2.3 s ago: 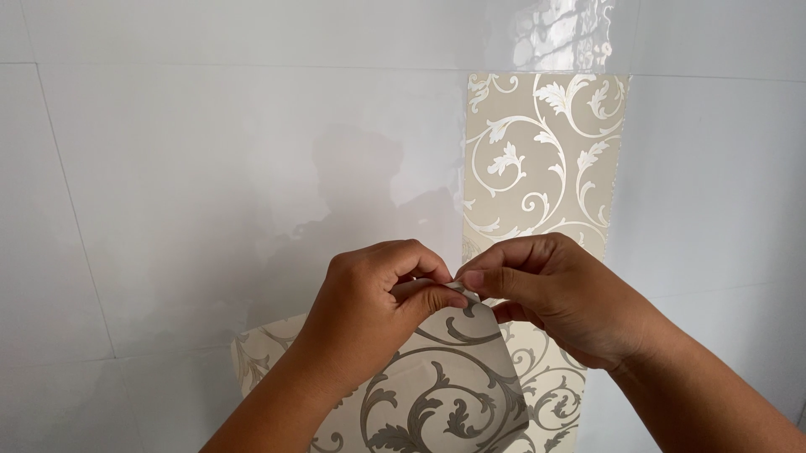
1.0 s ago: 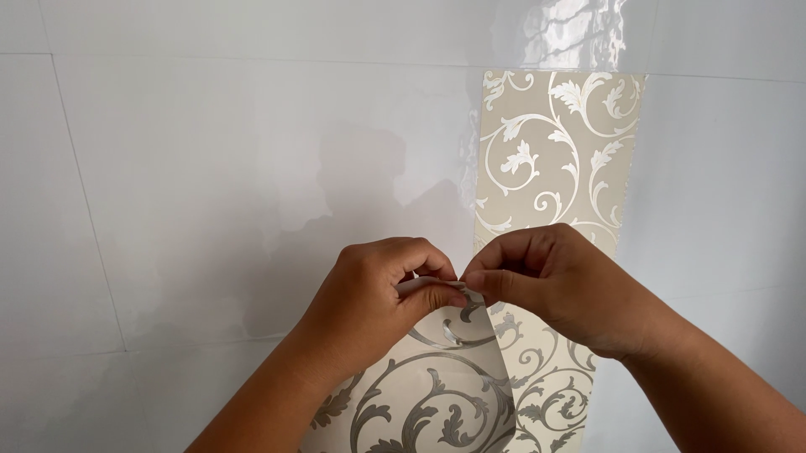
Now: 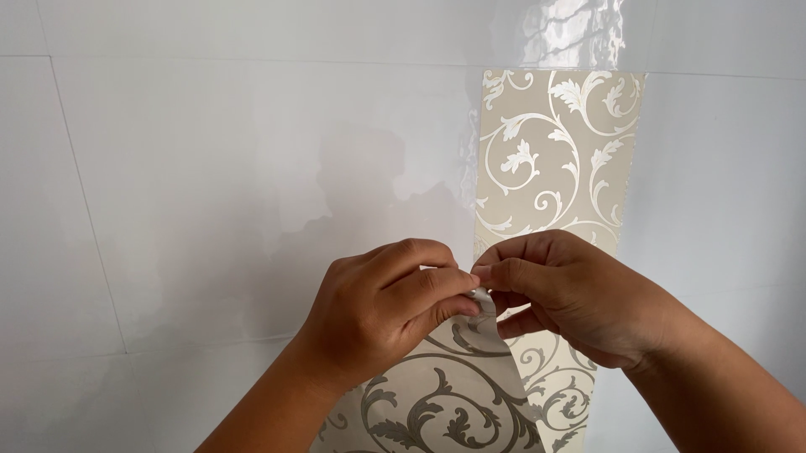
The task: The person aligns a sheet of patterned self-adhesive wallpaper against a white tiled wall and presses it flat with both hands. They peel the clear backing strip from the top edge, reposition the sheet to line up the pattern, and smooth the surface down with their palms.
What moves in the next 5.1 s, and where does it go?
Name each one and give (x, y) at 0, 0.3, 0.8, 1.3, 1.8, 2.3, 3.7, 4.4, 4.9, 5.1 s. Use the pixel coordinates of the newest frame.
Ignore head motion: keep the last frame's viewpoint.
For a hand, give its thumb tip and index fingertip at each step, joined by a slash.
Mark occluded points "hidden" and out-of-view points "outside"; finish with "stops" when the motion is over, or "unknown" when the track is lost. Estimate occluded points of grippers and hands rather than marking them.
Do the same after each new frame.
cream floral-patterned wallpaper sheet: (426, 403) (427, 402) (423, 402) (423, 402) (424, 407) (429, 406) (480, 398) (486, 396) (463, 390) (463, 390)
left hand: (476, 301)/(467, 282) (476, 300)/(454, 294) (471, 301)/(460, 275) (473, 302)/(462, 281) (477, 309)/(471, 288) (479, 309)/(470, 298) (455, 281)/(448, 297) (472, 291)/(475, 301) (463, 318)/(449, 240) (446, 314)/(454, 291)
right hand: (488, 273)/(473, 291) (486, 269)/(469, 286) (488, 280)/(481, 288) (486, 284)/(484, 288) (494, 281)/(476, 298) (494, 276)/(478, 290) (481, 286)/(462, 303) (489, 369)/(471, 330) (479, 296)/(473, 286) (473, 307)/(471, 303)

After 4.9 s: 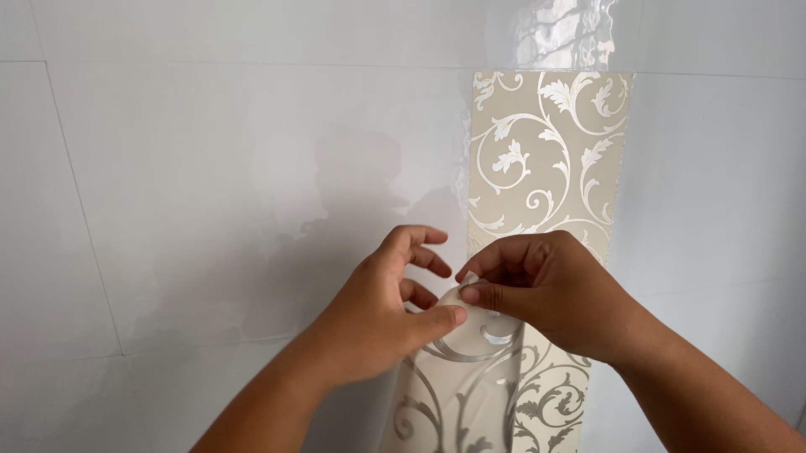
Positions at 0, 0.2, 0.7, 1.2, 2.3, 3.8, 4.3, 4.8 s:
cream floral-patterned wallpaper sheet: (456, 390) (456, 390) (454, 395) (438, 387) (441, 377) (467, 327) (496, 314) (458, 314)
left hand: (454, 319)/(440, 242) (438, 314)/(446, 292) (437, 344)/(434, 332) (448, 310)/(451, 270) (396, 331)/(457, 294) unknown
right hand: (471, 297)/(464, 287) (464, 308)/(463, 304) (464, 321)/(442, 267) (481, 273)/(482, 283) (502, 245)/(516, 238) (566, 183)/(585, 181) (562, 150)/(579, 150) (530, 134)/(543, 137)

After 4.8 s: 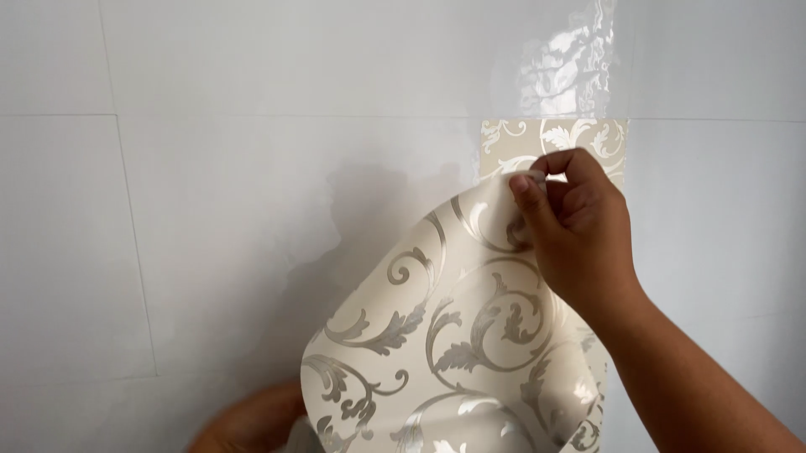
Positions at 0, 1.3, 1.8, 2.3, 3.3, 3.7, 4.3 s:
cream floral-patterned wallpaper sheet: (460, 352) (442, 355) (436, 358) (419, 358) (364, 316) (364, 300) (352, 287)
left hand: outside/(330, 384) (311, 327)/(333, 313) (294, 317)/(316, 300) (271, 277)/(286, 274) (249, 167)/(242, 151) (222, 164)/(206, 137) (225, 169)/(201, 154)
right hand: (517, 185)/(529, 186) (501, 216)/(508, 215) (504, 214)/(509, 214) (505, 218)/(504, 211) (468, 171)/(478, 173) (475, 164)/(490, 161) (456, 175)/(481, 177)

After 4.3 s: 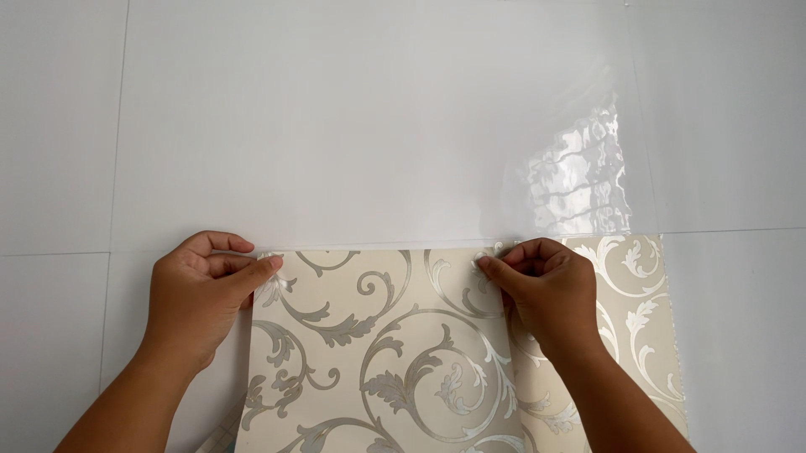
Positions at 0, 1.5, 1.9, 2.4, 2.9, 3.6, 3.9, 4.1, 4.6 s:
left hand: (269, 264)/(250, 252) (257, 254)/(236, 255) (258, 255)/(236, 256) (257, 253)/(235, 254) (264, 255)/(241, 256) (269, 248)/(239, 252) (260, 255)/(239, 260) (253, 256)/(232, 259) (256, 255)/(249, 247)
right hand: (480, 267)/(505, 268) (488, 257)/(492, 243) (487, 258)/(493, 244) (488, 256)/(493, 242) (490, 257)/(495, 245) (492, 250)/(494, 243) (505, 249)/(494, 251) (505, 265)/(492, 251) (497, 287)/(511, 300)

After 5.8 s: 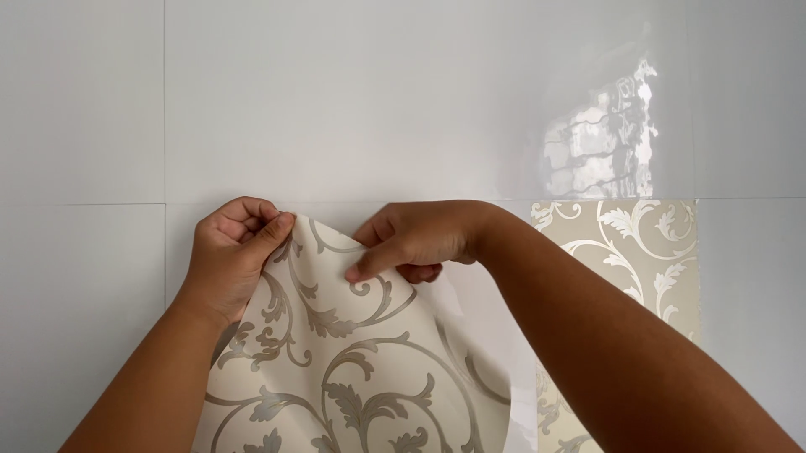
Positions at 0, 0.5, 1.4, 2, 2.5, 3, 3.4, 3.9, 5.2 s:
cream floral-patterned wallpaper sheet: (353, 371) (370, 372) (397, 353) (391, 342) (385, 340) (387, 342) (391, 345) (388, 346) (393, 341)
left hand: (290, 216)/(277, 222) (293, 226)/(278, 230) (286, 229)/(280, 231) (280, 225)/(257, 194) (274, 224)/(276, 222) (289, 234)/(292, 220) (316, 275)/(297, 228) (317, 279)/(296, 222) (325, 288)/(301, 217)
right hand: (356, 280)/(370, 286) (474, 287)/(468, 281) (490, 228)/(497, 221) (503, 222)/(506, 207) (502, 222)/(508, 217) (504, 223)/(493, 219) (501, 254)/(497, 222) (501, 262)/(497, 223) (512, 218)/(518, 190)

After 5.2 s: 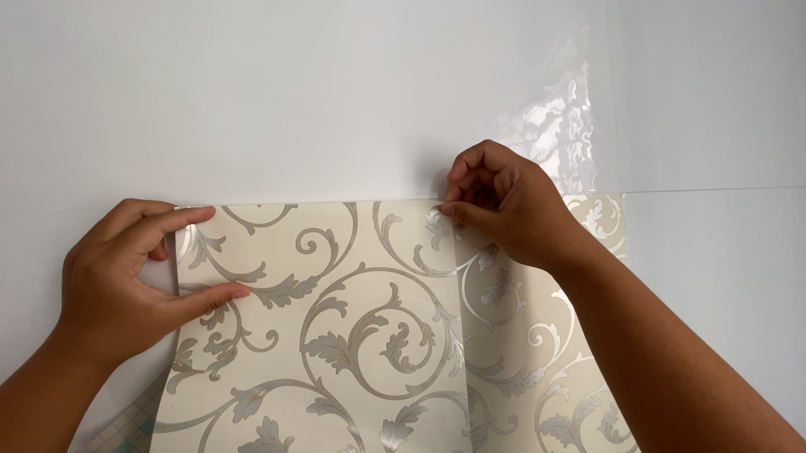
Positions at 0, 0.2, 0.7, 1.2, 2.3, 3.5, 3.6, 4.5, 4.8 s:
right hand: (446, 213)/(451, 184) (445, 215)/(452, 188) (453, 217)/(447, 224) (449, 237)/(435, 217) (443, 228)/(437, 217) stops

